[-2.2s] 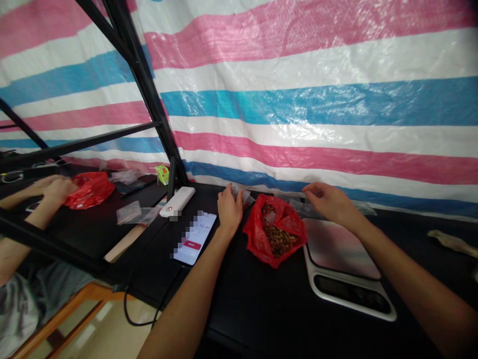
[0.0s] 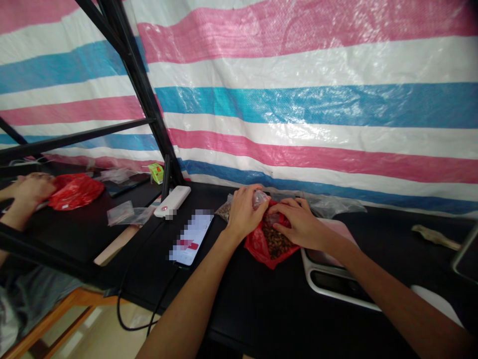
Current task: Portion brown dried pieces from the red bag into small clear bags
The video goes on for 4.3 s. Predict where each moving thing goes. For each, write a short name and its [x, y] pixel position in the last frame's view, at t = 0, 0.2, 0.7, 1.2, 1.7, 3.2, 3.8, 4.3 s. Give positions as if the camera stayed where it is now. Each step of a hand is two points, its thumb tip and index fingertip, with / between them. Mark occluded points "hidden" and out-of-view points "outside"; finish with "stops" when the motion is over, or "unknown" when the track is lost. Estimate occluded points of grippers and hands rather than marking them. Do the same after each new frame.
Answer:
small clear zip bag: [259, 199] [260, 199] [257, 210] [270, 249] [244, 241] [275, 220] [272, 218] [276, 220]
small clear scoop cup: [273, 217] [281, 200] [291, 232] [284, 241] [284, 235] [286, 216] [282, 215] [292, 217]
left hand: [267, 199]/[263, 189] [267, 199]/[261, 188] [264, 212]/[258, 208] [269, 254]/[264, 246] [252, 242]/[243, 236] [274, 223]/[280, 210] [279, 224]/[280, 209] [288, 230]/[284, 210]
right hand: [276, 223]/[269, 216] [284, 208]/[280, 196] [297, 235]/[281, 231] [284, 248]/[275, 238] [283, 241]/[279, 231] [290, 223]/[284, 209] [286, 228]/[280, 210] [292, 223]/[292, 212]

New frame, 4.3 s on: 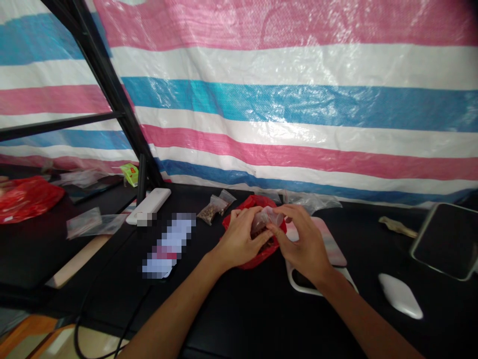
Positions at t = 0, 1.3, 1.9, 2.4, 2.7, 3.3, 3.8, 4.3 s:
small clear zip bag: [258, 221] [225, 204] [222, 206] [223, 207] [224, 208] [232, 204] [247, 221] [245, 215]
small clear scoop cup: [273, 217] [262, 226] [264, 226] [253, 234] [255, 231] [258, 219] [257, 219] [264, 212]
left hand: [270, 231]/[266, 211] [234, 204]/[230, 197] [236, 214]/[225, 207] unknown
right hand: [273, 224]/[273, 213] [269, 230]/[261, 220] [269, 231]/[260, 222] [255, 240]/[251, 227] [255, 238]/[252, 226] [262, 227]/[259, 213] [267, 226]/[256, 210] [267, 223]/[261, 208]

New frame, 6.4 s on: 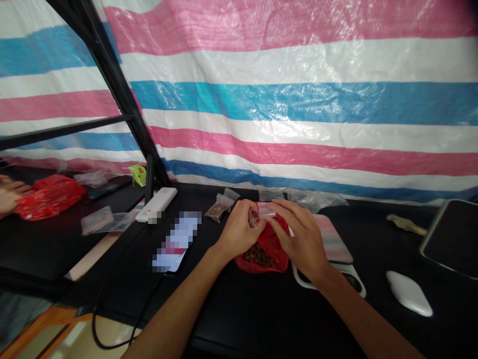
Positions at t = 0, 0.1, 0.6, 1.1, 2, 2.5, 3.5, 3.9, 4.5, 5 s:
small clear zip bag: [254, 215] [248, 212] [233, 203] [232, 204] [229, 206] [226, 199] [236, 209] [234, 210] [230, 213] [229, 217]
small clear scoop cup: [267, 210] [270, 206] [254, 240] [250, 270] [259, 220] [263, 219] [268, 228] [262, 229] [270, 228] [260, 230]
red plastic bag of dried pieces: [261, 242] [261, 242] [261, 242] [261, 242] [255, 226] stops
left hand: [263, 218]/[258, 215] [257, 213]/[251, 210] [235, 206]/[232, 201] [233, 205]/[230, 201] [246, 207]/[234, 206] [230, 209]/[226, 198] [242, 223]/[242, 211] [242, 219]/[241, 209] [240, 218]/[240, 212] [241, 220]/[241, 214]
right hand: [272, 219]/[266, 206] [272, 216]/[271, 203] [262, 250]/[253, 239] [257, 274]/[249, 270] [265, 226]/[262, 213] [271, 226]/[267, 214] [272, 234]/[269, 226] [266, 234]/[260, 225] [272, 230]/[269, 223] [264, 235]/[257, 225]

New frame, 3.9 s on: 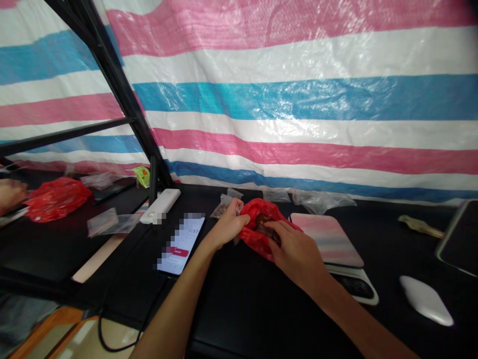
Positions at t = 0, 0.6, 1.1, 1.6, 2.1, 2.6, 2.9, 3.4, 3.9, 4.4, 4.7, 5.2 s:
small clear zip bag: [238, 211] [234, 214] [234, 218] [234, 198] [259, 220] [243, 209] [247, 215] [238, 204] [259, 218] [245, 208] [233, 201] [232, 203]
small clear scoop cup: [267, 230] [276, 229] [265, 231] [272, 216] [267, 217] [275, 220] [271, 231] [263, 229] [272, 211] [276, 215] [267, 226] [265, 225]
red plastic bag of dried pieces: [264, 227] [260, 228] [263, 227] [270, 237] [270, 237] [270, 237] [266, 235] [266, 228] stops
left hand: [247, 221]/[246, 210] [244, 220]/[245, 213] [246, 221]/[246, 215] [246, 198]/[238, 194] [274, 225]/[270, 214] [258, 208]/[248, 204] [253, 226]/[248, 214] [250, 211]/[242, 203] [263, 220]/[263, 217] [256, 209]/[250, 210] [237, 202]/[235, 201] [244, 200]/[236, 193]
right hand: [271, 236]/[265, 226] [278, 232]/[275, 225] [270, 237]/[262, 226] [274, 223]/[272, 211] [281, 225]/[265, 214] [279, 223]/[273, 211] [273, 234]/[268, 227] [264, 233]/[259, 225] [275, 220]/[271, 206] [276, 223]/[276, 213] [271, 231]/[265, 223] [272, 230]/[265, 211]

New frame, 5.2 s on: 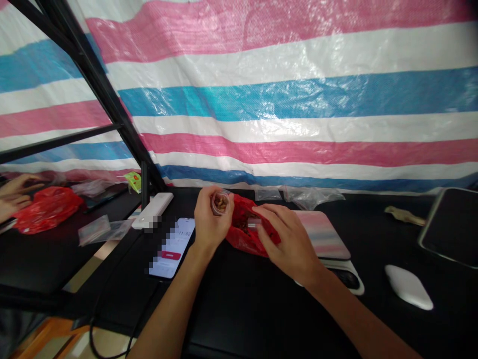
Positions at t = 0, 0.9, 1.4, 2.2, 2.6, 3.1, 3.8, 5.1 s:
small clear zip bag: [219, 203] [240, 218] [239, 215] [252, 210] [270, 212] [310, 231] [311, 232] [308, 225]
left hand: [232, 200]/[224, 193] [232, 220]/[242, 208] [234, 216]/[245, 204] [259, 220]/[249, 192] [271, 231]/[255, 196] [277, 242]/[276, 234] [262, 232]/[272, 237] [244, 218]/[251, 218]
right hand: [261, 228]/[253, 210] [267, 225]/[258, 220] [267, 218]/[261, 213] [268, 221]/[265, 217] [290, 205]/[295, 196] [302, 210]/[294, 204] [324, 197]/[312, 194] [300, 228]/[300, 207]

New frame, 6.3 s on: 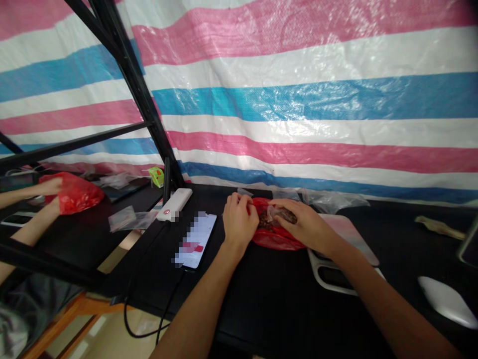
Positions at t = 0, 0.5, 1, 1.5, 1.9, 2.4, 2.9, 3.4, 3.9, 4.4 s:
small clear zip bag: [282, 214] [307, 213] [336, 231] [336, 231] [336, 231] [333, 227] [332, 228] [317, 223] [299, 231] [302, 235]
left hand: [248, 205]/[253, 206] [249, 206]/[254, 207] [266, 213]/[271, 215] [289, 237]/[295, 233] [284, 223]/[289, 221] [260, 208]/[264, 211] [272, 218]/[278, 222] [314, 238]/[308, 226] [291, 222]/[293, 224] [300, 229]/[296, 225]
right hand: [276, 217]/[266, 203] [297, 215]/[290, 204] [342, 214]/[335, 206] [358, 207]/[345, 208] [353, 210]/[343, 210] [324, 234]/[322, 207] [322, 234]/[321, 207] [309, 230]/[314, 198] [316, 224]/[314, 208] [314, 225]/[311, 215]

